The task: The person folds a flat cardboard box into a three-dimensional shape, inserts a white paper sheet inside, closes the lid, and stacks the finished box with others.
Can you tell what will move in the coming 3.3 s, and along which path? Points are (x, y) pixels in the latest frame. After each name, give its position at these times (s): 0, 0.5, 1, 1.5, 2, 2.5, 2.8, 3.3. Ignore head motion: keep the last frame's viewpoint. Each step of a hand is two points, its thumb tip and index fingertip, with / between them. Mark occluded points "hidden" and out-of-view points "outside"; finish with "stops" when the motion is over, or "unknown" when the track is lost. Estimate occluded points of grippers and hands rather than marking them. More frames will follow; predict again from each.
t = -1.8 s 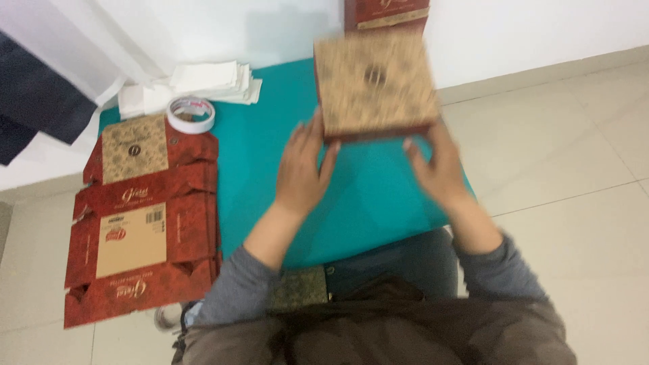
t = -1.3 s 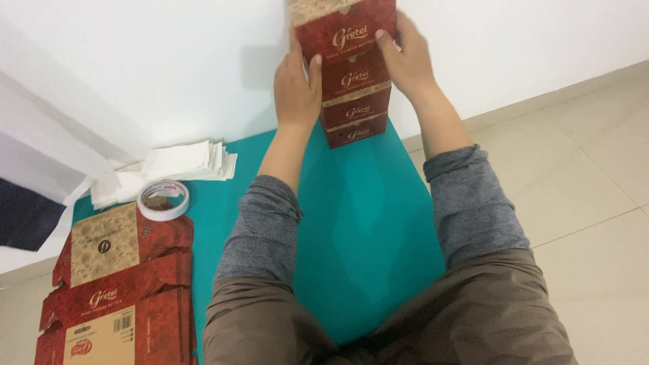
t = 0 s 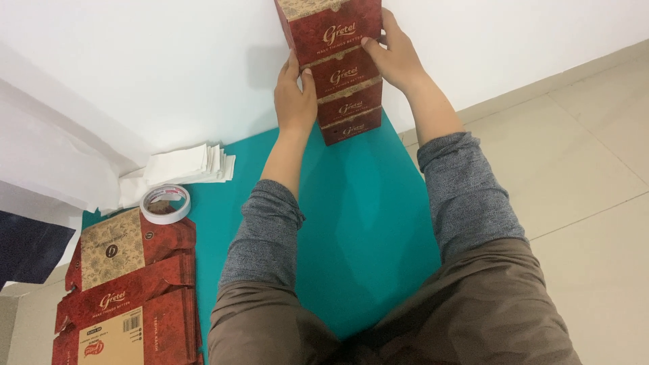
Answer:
red and tan cardboard box: (330, 26) (330, 28) (330, 32) (330, 32) (330, 32) (332, 39) (350, 46) (368, 51)
stack of red cardboard boxes: (346, 99) (346, 99) (346, 98) (347, 100) (347, 102) (351, 102) (366, 118) (381, 134)
left hand: (304, 68)/(293, 48) (302, 76)/(292, 58) (316, 101)/(317, 91) (315, 101)/(317, 87) (318, 101)/(301, 99) (327, 101)/(318, 108) (350, 115)/(336, 113) (351, 130)/(340, 117)
right hand: (367, 38)/(367, 8) (367, 43)/(368, 10) (374, 69)/(367, 56) (378, 76)/(367, 61) (369, 83)/(378, 77) (360, 101)/(371, 98) (385, 120)/(390, 113) (403, 143)/(406, 128)

